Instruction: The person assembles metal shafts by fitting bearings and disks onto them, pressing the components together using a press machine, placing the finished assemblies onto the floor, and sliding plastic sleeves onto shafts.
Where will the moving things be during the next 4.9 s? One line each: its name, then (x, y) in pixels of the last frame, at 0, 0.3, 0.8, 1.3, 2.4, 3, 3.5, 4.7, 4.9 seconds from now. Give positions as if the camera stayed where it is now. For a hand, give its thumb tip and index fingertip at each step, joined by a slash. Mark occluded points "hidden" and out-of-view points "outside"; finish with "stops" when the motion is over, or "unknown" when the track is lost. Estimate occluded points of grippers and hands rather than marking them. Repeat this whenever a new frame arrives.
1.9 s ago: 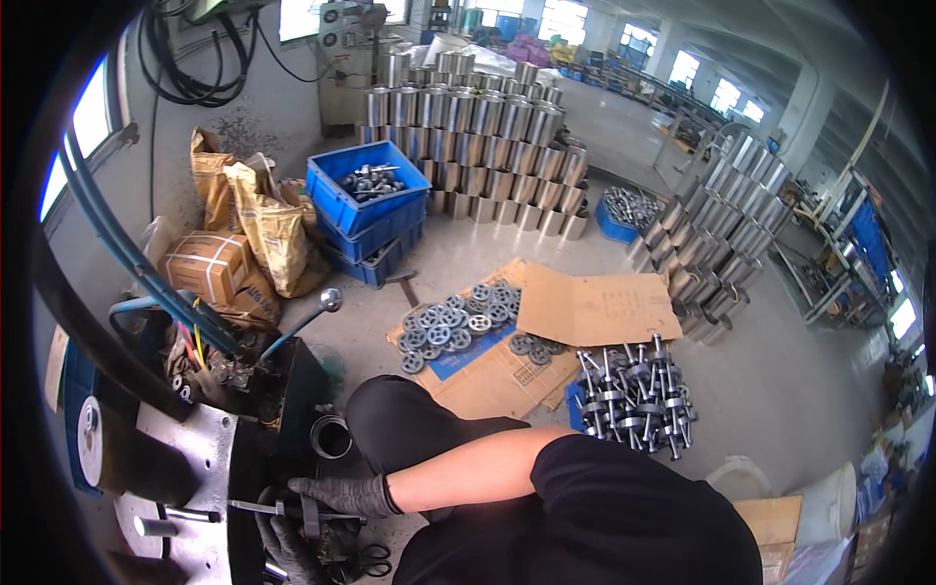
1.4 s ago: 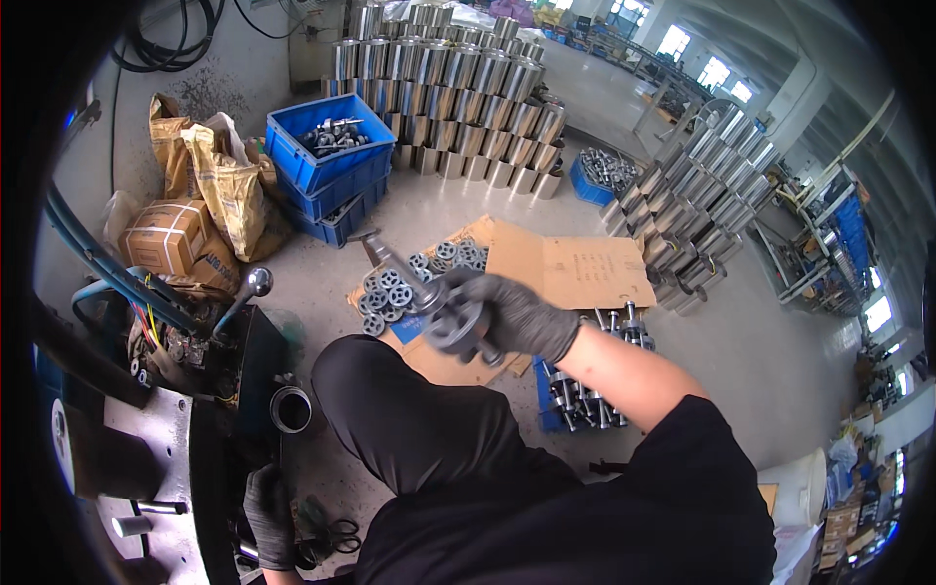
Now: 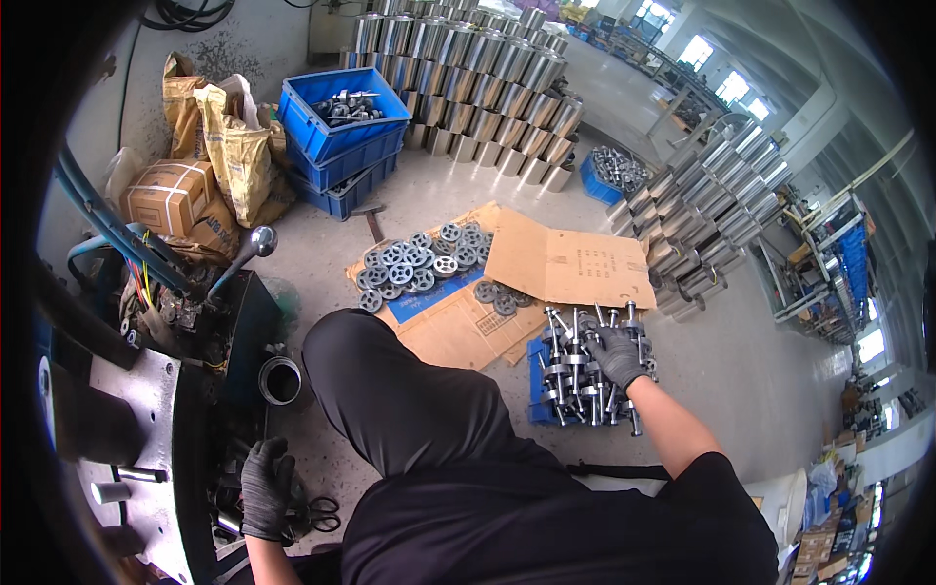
thin steel shaft: hidden hidden hidden hidden hidden outside outside (149, 499) (149, 499)
left hand: (288, 463)/(282, 446) (284, 463)/(281, 450) (292, 450)/(288, 440) (189, 579)/(172, 573) (429, 579)/(441, 584) (435, 582)/(443, 584) outside outside outside
right hand: (590, 348)/(595, 333) (575, 349)/(585, 333) (565, 346)/(581, 327) (402, 256)/(400, 247) (278, 307)/(279, 304) (281, 317)/(283, 310) (241, 385)/(230, 375) (235, 389)/(225, 388) (250, 380)/(237, 381)

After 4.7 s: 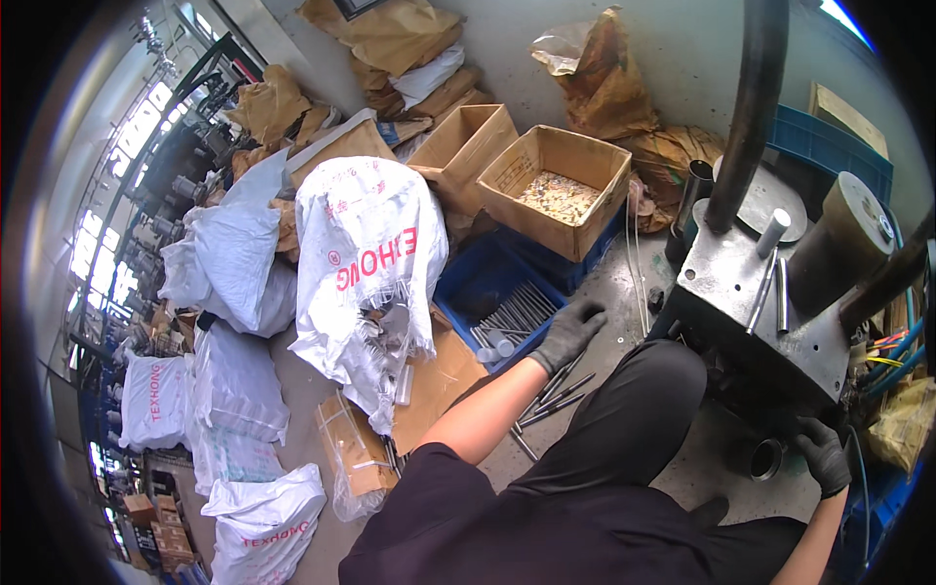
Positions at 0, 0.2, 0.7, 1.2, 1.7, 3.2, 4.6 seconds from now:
left hand: (600, 318)/(598, 309) (453, 360)/(452, 359) (425, 380)/(407, 373) (406, 357)/(387, 350) (358, 314)/(359, 312) (355, 321)/(350, 315) (405, 341)/(393, 336)
right hand: (796, 444)/(796, 426) (792, 456)/(794, 438) (820, 479)/(819, 473) (825, 469)/(823, 465) (825, 467)/(822, 465) (823, 478)/(821, 474) (820, 485)/(818, 481)

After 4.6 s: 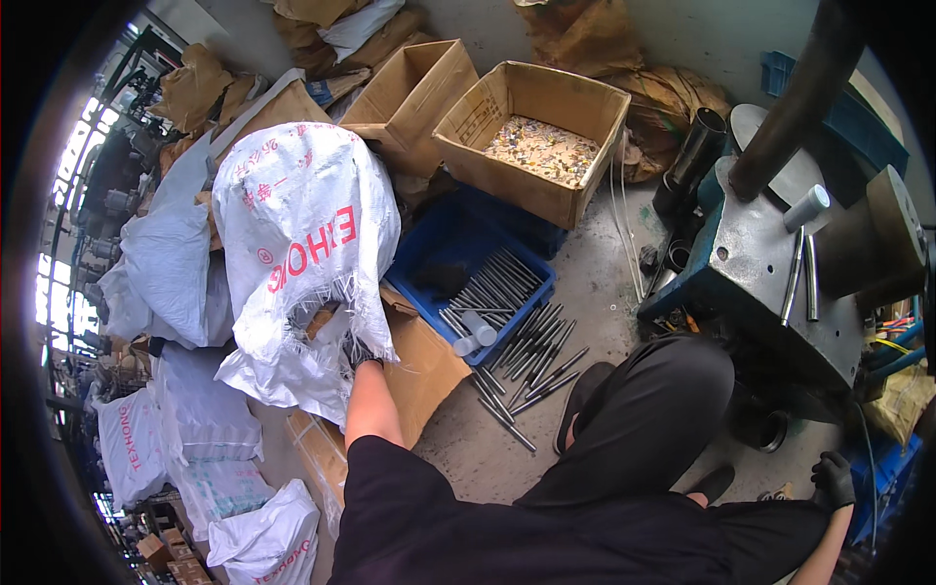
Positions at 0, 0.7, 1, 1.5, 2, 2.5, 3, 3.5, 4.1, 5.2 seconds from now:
translucent plastic tube: hidden hidden hidden hidden (409, 359) (803, 398) (832, 367) (875, 336) (912, 346) (819, 384)
plastic tube cap: hidden hidden hidden hidden hidden (791, 368) (837, 331) (814, 354) (813, 341) (801, 367)
stack of bearings: hidden hidden hidden hidden (408, 357) (803, 398) (832, 372) (876, 339) (867, 341) (867, 341)
left hand: (368, 326)/(354, 322) (377, 319)/(360, 316) (380, 321)/(362, 318) (391, 331)/(371, 329) (389, 360)/(381, 356) (812, 371)/(806, 364) (852, 321)/(838, 329) (832, 323)/(823, 340) (823, 302)/(822, 327) (826, 359)/(814, 342)
right hand: (825, 461)/(822, 455) (822, 464)/(819, 459) (822, 464)/(819, 459) (823, 462)/(820, 456) (779, 468)/(781, 448) (791, 433)/(810, 383) (827, 387)/(817, 364) (873, 330)/(891, 319) unknown

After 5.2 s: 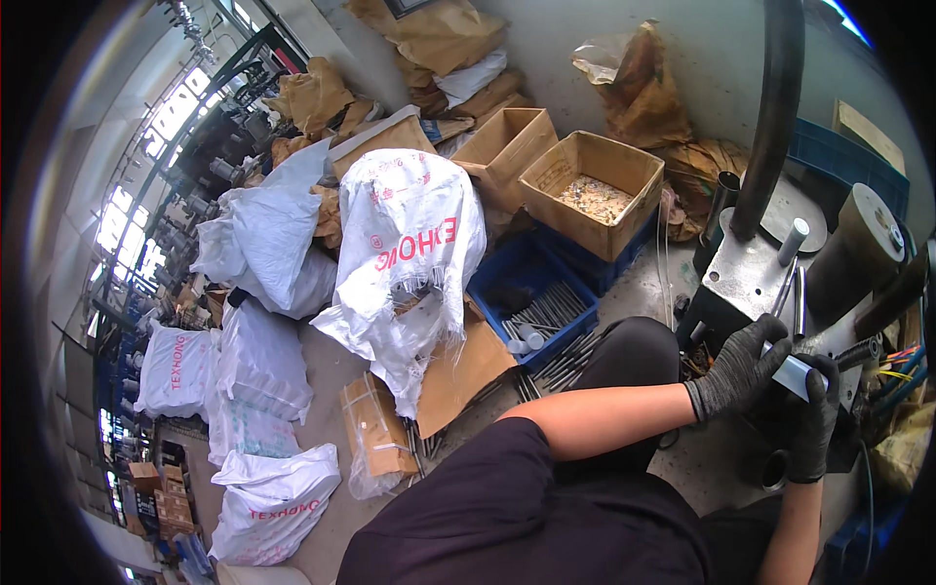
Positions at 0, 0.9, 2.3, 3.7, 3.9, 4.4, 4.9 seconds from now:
thin steel shaft: (782, 292) (782, 292) (782, 292) (777, 290) (767, 290) (803, 320) (824, 388)
translucent plastic tube: (793, 374) (783, 396) hidden hidden hidden hidden hidden
plastic tube cap: (769, 354) (759, 378) hidden hidden hidden hidden hidden
small ring bearing: hidden hidden hidden (870, 346) (865, 342) (873, 361) (864, 380)
white woven sack with red lettering: (405, 263) (405, 263) (404, 254) (496, 233) stops
left hand: (789, 342)/(782, 335) (777, 382)/(783, 365) (382, 303)/(381, 303) (766, 334)/(777, 292) (761, 315)/(761, 288) (800, 347)/(798, 351) (798, 400)/(797, 396)
right hand: (814, 377)/(810, 358) (787, 396)/(790, 382) (801, 410)/(801, 406) (861, 361)/(871, 352) (860, 357)/(870, 346) (866, 365)/(875, 358) (865, 391)/(871, 373)

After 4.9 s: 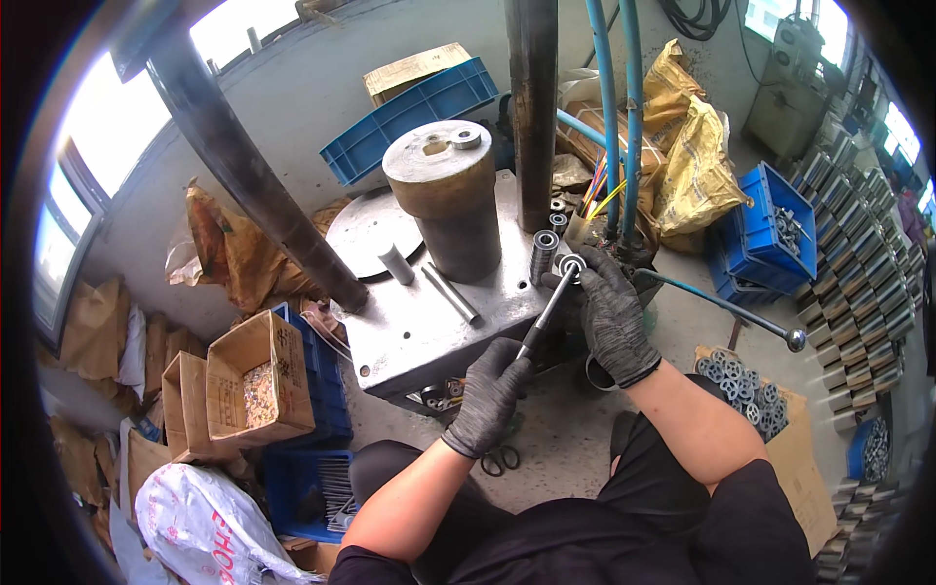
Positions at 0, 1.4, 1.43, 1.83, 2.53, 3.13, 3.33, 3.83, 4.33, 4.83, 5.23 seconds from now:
thin steel shaft: (544, 319) (720, 484) (718, 483) (756, 485) (758, 473) (772, 487) (729, 472) (702, 486) (694, 483) (685, 368) (565, 336)
small ring bearing: (572, 266) hidden hidden hidden hidden hidden hidden hidden hidden hidden (563, 328)
metal disk with holes: hidden hidden hidden hidden (763, 467) (773, 477) (731, 467) (722, 471) (712, 478) (669, 444) (578, 373)
left hand: (530, 363)/(529, 357) (527, 434)/(530, 416) (523, 437)/(524, 420) (510, 443)/(506, 433) (499, 443)/(497, 437) (521, 446)/(519, 442) (489, 441)/(484, 434) (491, 448)/(487, 442) (511, 450)/(507, 437) (560, 426)/(560, 404) (587, 382)/(569, 342)
right hand: (583, 272)/(573, 250) (737, 466)/(725, 474) (736, 470)/(724, 478) (769, 483)/(765, 481) (764, 452)/(763, 451) (775, 471)/(775, 469) (724, 461)/(726, 457) (709, 488)/(713, 478) (689, 485)/(704, 480) (676, 372)/(681, 375) (583, 330)/(575, 341)

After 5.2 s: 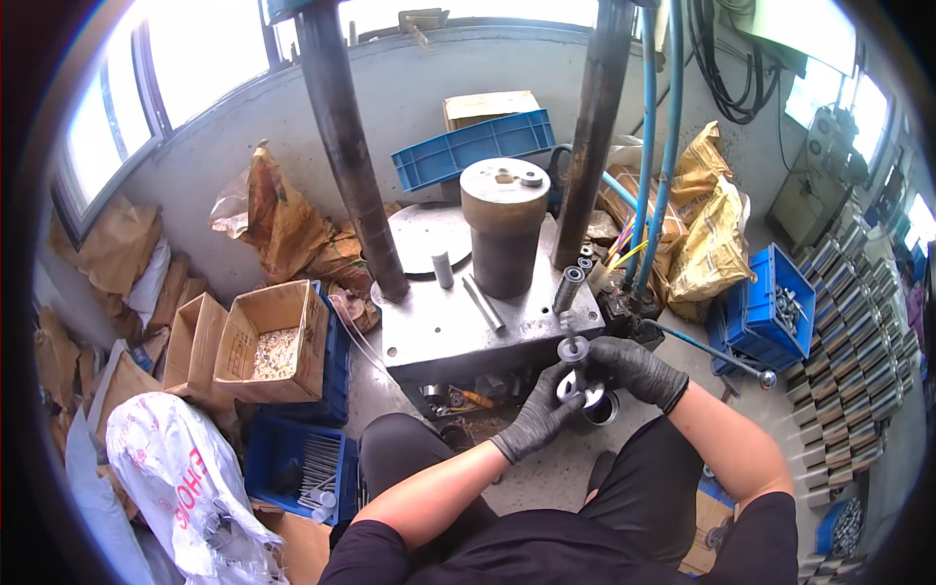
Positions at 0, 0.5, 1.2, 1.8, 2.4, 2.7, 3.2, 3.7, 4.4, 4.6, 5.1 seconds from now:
thin steel shaft: (573, 355) (524, 369) (513, 355) (461, 248) (490, 117) (486, 121) (498, 128) (499, 132) stops
steel sleeve pipe: (483, 303) (482, 304) (476, 288) (416, 187) (473, 55) (465, 59) (485, 61) (487, 76) stops
small ring bearing: (573, 348) (522, 365) (506, 341) (458, 242) (490, 107) (484, 111) (498, 114) (499, 125) hidden hidden hidden
metal disk with holes: (579, 389) (561, 426) (541, 399) (485, 287) (489, 156) (485, 158) (495, 160) hidden hidden hidden hidden
blue press lever with ball knob: (709, 351) (691, 344) (691, 342) (690, 338) (692, 338) (696, 342) (694, 361) (693, 369) stops
left hand: (584, 400)/(574, 364) (556, 393)/(561, 400) (535, 369)/(535, 370) (492, 270)/(486, 256) (510, 145)/(498, 147) (505, 147)/(495, 147) (516, 146)/(506, 148) (517, 141)/(493, 118) (518, 114)/(507, 128) stops
right hand: (591, 348)/(581, 361) (716, 370)/(719, 346) (727, 378)/(721, 351) (722, 376)/(716, 358) (725, 380)/(717, 360) (719, 392)/(710, 377) (715, 420)/(708, 405) (712, 431)/(710, 420) (708, 434)/(706, 426) (710, 431)/(709, 425) (712, 426)/(711, 421)

